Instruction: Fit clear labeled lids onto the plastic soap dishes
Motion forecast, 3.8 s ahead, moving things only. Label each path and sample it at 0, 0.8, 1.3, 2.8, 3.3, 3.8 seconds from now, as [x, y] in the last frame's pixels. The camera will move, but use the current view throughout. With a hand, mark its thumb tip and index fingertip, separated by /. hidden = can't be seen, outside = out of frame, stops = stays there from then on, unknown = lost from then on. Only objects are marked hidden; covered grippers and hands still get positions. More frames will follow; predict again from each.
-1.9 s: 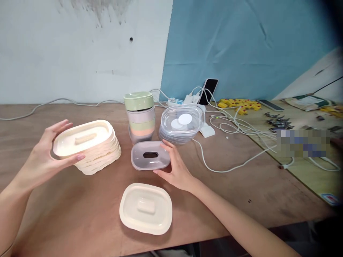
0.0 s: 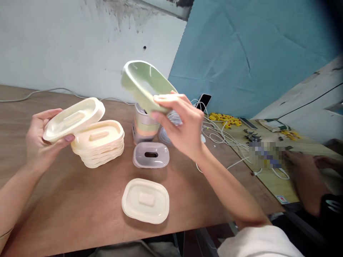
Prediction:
green slotted soap dish insert: [147, 87] [145, 202] [144, 197] [144, 197] [144, 197] [140, 193]
cream soap dish base: [146, 201] [146, 201] [146, 201] [146, 201] [146, 201] [140, 192]
cream soap dish base: [74, 120] [85, 124] stops
clear lid with round label: [186, 126] [186, 126] [186, 126] [149, 206] [147, 195] [145, 193]
left hand: [81, 138]/[59, 109] [95, 145]/[72, 109] [94, 146]/[70, 110] [98, 146]/[75, 115] unknown
right hand: [152, 115]/[151, 111] [168, 223]/[153, 223] [200, 127]/[198, 119] [152, 226]/[147, 217] [147, 219]/[141, 199] [146, 213]/[138, 196]

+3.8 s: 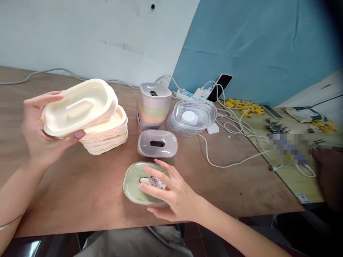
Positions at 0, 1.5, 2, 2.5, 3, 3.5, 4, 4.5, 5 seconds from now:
green slotted soap dish insert: [145, 183] [214, 164] [223, 171] stops
lilac slotted soap dish insert: [158, 143] [158, 143] [160, 137] [149, 177] [146, 176] [146, 172] [145, 171] [147, 173] [148, 177]
cream soap dish base: [145, 181] hidden [213, 171] stops
cream soap dish base: [79, 109] hidden [152, 198] [150, 177] [146, 175] [146, 171] [145, 171] [147, 171] [148, 176]
clear lid with round label: [150, 183] [216, 164] [226, 170] stops
right hand: [151, 204]/[142, 188] [199, 172]/[198, 160] [169, 152]/[167, 146] [158, 193]/[155, 188] [151, 195]/[151, 187] [153, 191]/[150, 180] [153, 191]/[149, 171] [164, 179]/[162, 157] [203, 129]/[196, 130]

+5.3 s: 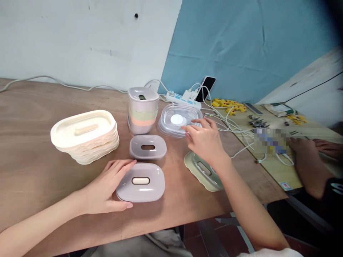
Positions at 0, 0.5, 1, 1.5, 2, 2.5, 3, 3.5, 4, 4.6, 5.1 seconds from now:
lilac slotted soap dish insert: [140, 182] [140, 182] [140, 181] [136, 183] [131, 188] [119, 193] [156, 178] [182, 170] stops
lilac slotted soap dish insert: [148, 147] [148, 147] [148, 147] [148, 147] [148, 147] [148, 147] [148, 147] [148, 147] [131, 174] [129, 176] [155, 169]
cream soap dish base: [141, 181] [141, 181] [140, 181] [136, 183] hidden hidden hidden [180, 170] stops
cream soap dish base: [84, 129] [84, 129] [84, 129] [84, 129] [84, 129] [84, 129] [84, 129] [84, 129] [84, 129] [85, 128] [100, 141]
clear lid with round label: [181, 119] [179, 118] [154, 180] [137, 179] [131, 184] [121, 188] [158, 177] [183, 167] stops
left hand: [128, 198]/[138, 163] [127, 199]/[135, 158] [131, 203]/[130, 151] [131, 208]/[134, 157] [127, 195]/[137, 168] [118, 166]/[129, 162] [123, 166]/[131, 163] [128, 183]/[136, 156] [126, 187]/[122, 187] [92, 140]/[74, 109] [107, 158]/[86, 123]
right hand: [189, 132]/[182, 130] [192, 127]/[186, 120] [167, 158]/[161, 160] [142, 189]/[137, 168] [137, 198]/[129, 176] [123, 216]/[113, 184] [161, 194]/[157, 172] [178, 139]/[177, 127] [188, 134]/[180, 131] [145, 190]/[137, 157] [174, 184]/[163, 144]

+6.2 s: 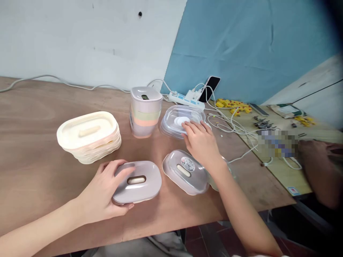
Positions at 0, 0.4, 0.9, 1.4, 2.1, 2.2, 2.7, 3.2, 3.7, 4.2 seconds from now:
lilac slotted soap dish insert: [137, 181] [139, 188] [142, 194] [142, 191] [140, 178] [139, 174] [139, 177] [147, 179] [148, 181] [144, 173]
cream soap dish base: [136, 181] [141, 187] [141, 192] [143, 190] [141, 177] [139, 173] [140, 178] [144, 177] [145, 179] [141, 171]
clear lid with round label: [182, 121] [182, 121] [182, 121] [183, 121] [199, 108] [199, 112] [173, 151] [191, 136] [192, 138] [182, 140]
left hand: [127, 197]/[135, 170] [128, 201]/[143, 182] [131, 207]/[146, 199] [132, 206]/[145, 202] [124, 189]/[140, 186] [120, 187]/[137, 181] [134, 198]/[149, 183] [135, 195]/[148, 164] [141, 198]/[155, 164] [136, 192]/[146, 155]
right hand: [186, 132]/[182, 124] [189, 133]/[184, 134] [183, 131]/[182, 129] [199, 113]/[200, 113] [217, 106]/[214, 102] [217, 113]/[218, 107] [193, 156]/[182, 139] [203, 162]/[223, 136] [207, 165]/[226, 139] [195, 166]/[209, 142]

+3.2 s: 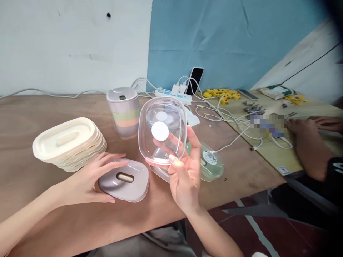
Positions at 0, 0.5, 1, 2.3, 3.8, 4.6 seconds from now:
green slotted soap dish insert: [210, 163] [210, 163] [210, 163] [210, 163] [210, 163] [197, 159]
lilac slotted soap dish insert: [125, 179] [127, 181] [124, 174] [122, 176] [127, 190] [127, 193]
clear lid with round label: [210, 160] [210, 160] [210, 160] [210, 160] [210, 160] [201, 156]
clear lid with round label: [162, 131] [163, 133] [153, 136] [123, 173] [128, 186] [127, 189]
left hand: [116, 197]/[128, 164] [123, 199]/[135, 163] [120, 193]/[126, 155] [117, 195]/[124, 161] [104, 228]/[112, 152] [108, 225]/[116, 156]
right hand: [171, 155]/[188, 127] [173, 157]/[188, 130] [164, 160]/[173, 134] [138, 191]/[123, 184] [127, 220]/[132, 187] [193, 171]/[207, 153]

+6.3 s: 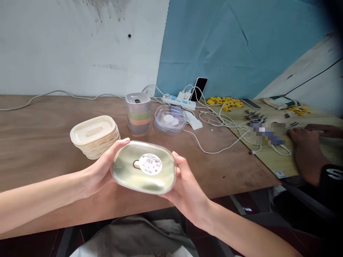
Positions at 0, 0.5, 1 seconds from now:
green slotted soap dish insert: [144, 168] [118, 109] [104, 77]
clear lid with round label: [146, 166] [119, 105] [103, 71]

